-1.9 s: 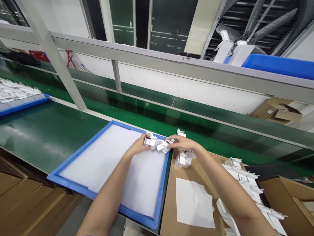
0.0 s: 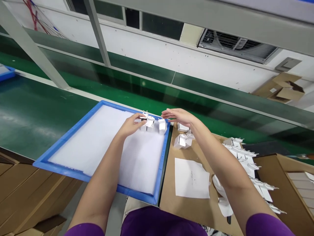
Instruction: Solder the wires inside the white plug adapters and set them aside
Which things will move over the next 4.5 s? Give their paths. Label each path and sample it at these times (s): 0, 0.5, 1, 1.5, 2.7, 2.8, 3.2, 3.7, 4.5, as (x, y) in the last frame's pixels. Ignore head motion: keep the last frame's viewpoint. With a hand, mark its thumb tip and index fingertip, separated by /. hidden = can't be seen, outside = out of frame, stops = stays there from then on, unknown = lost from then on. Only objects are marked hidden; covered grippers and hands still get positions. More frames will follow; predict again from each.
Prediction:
pair of small white boxes: (148, 123) (147, 123) (148, 123) (148, 122) (146, 123) (147, 123) (146, 124) (146, 124) (128, 115)
small white box: (162, 126) (162, 126) (162, 126) (163, 126) (162, 129) (162, 129) (162, 129) (162, 129) (137, 118)
left hand: (146, 120)/(145, 118) (147, 120)/(145, 117) (146, 117)/(146, 117) (145, 118)/(146, 119) (144, 117)/(145, 116) (144, 117)/(144, 116) (144, 118)/(145, 117) (144, 119)/(147, 115) (125, 113)/(126, 112)
right hand: (165, 108)/(162, 114) (176, 114)/(178, 114) (168, 113)/(167, 111) (162, 124)/(161, 122) (150, 121)/(152, 118) (150, 121)/(151, 119) (150, 121)/(151, 119) (150, 121)/(151, 116) (135, 118)/(138, 115)

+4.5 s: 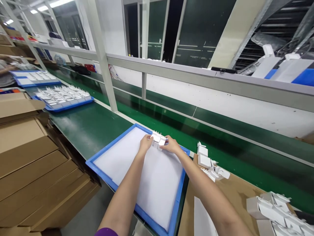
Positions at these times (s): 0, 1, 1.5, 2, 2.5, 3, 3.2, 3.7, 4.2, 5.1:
pair of small white boxes: (156, 138) (139, 127) stops
small white box: (162, 142) (144, 130) stops
small white box: (202, 150) (202, 150) (205, 150) (187, 143) (180, 159) (171, 163) (170, 164) (173, 165) stops
small white box: (205, 161) (205, 161) (205, 161) (205, 161) (205, 161) (201, 150) (183, 156) (178, 161) stops
left hand: (152, 137)/(153, 136) (133, 131)/(133, 127) unknown
right hand: (160, 142)/(162, 140) (138, 133)/(141, 128) (194, 138)/(196, 135) (184, 143)/(186, 140) (199, 154)/(199, 150) (198, 154)/(199, 149) (184, 159)/(184, 151) (180, 163)/(173, 148) (179, 158)/(176, 154) (178, 159)/(176, 155)

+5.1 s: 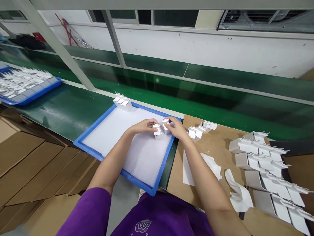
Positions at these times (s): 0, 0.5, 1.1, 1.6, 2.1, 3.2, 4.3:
small white box: (158, 132) (158, 132) (151, 132) (136, 109) (130, 106) stops
small white box: (166, 126) (163, 128) (158, 129) (141, 110) (135, 109) stops
left hand: (159, 131)/(160, 127) (160, 131)/(157, 126) (151, 131)/(151, 127) (133, 111)/(129, 109) (131, 109)/(126, 107) (193, 129)/(193, 127) (191, 131)/(192, 128)
right hand: (165, 123)/(162, 120) (161, 127)/(159, 123) (152, 134)/(153, 124) (133, 112)/(137, 107) unknown

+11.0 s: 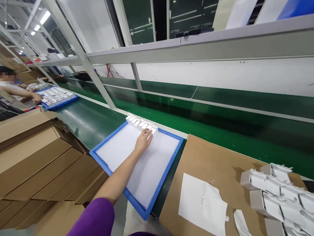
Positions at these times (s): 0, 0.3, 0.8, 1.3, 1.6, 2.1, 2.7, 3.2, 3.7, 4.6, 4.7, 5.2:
pair of small white boxes: (152, 129) (150, 130) (147, 128) (147, 128) (147, 128) (146, 128) (145, 128) (145, 129) (144, 128) stops
left hand: (151, 135)/(152, 132) (153, 136)/(152, 134) (152, 140)/(151, 137) (152, 139)/(151, 137) (153, 138)/(153, 134) (147, 135)/(147, 129) (148, 135)/(146, 134) (147, 135)/(146, 137) (144, 134)/(142, 132) (142, 134)/(138, 129) (141, 134)/(136, 129) (140, 134)/(134, 128)

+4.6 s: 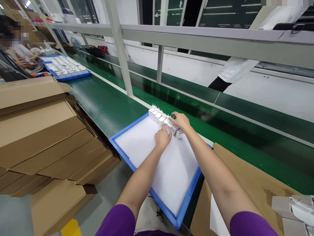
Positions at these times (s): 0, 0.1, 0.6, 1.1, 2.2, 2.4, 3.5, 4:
left hand: (169, 132)/(164, 126) (169, 132)/(163, 125) (167, 132)/(160, 123) (168, 130)/(161, 125) (166, 129)/(158, 121) (166, 128)/(157, 120) (164, 126)/(155, 118) (164, 126)/(155, 118)
right hand: (169, 119)/(171, 116) (167, 118)/(170, 116) (165, 118)/(167, 117) (163, 118)/(166, 119) (162, 115)/(165, 114) (161, 115)/(163, 115) (156, 111)/(158, 111) unknown

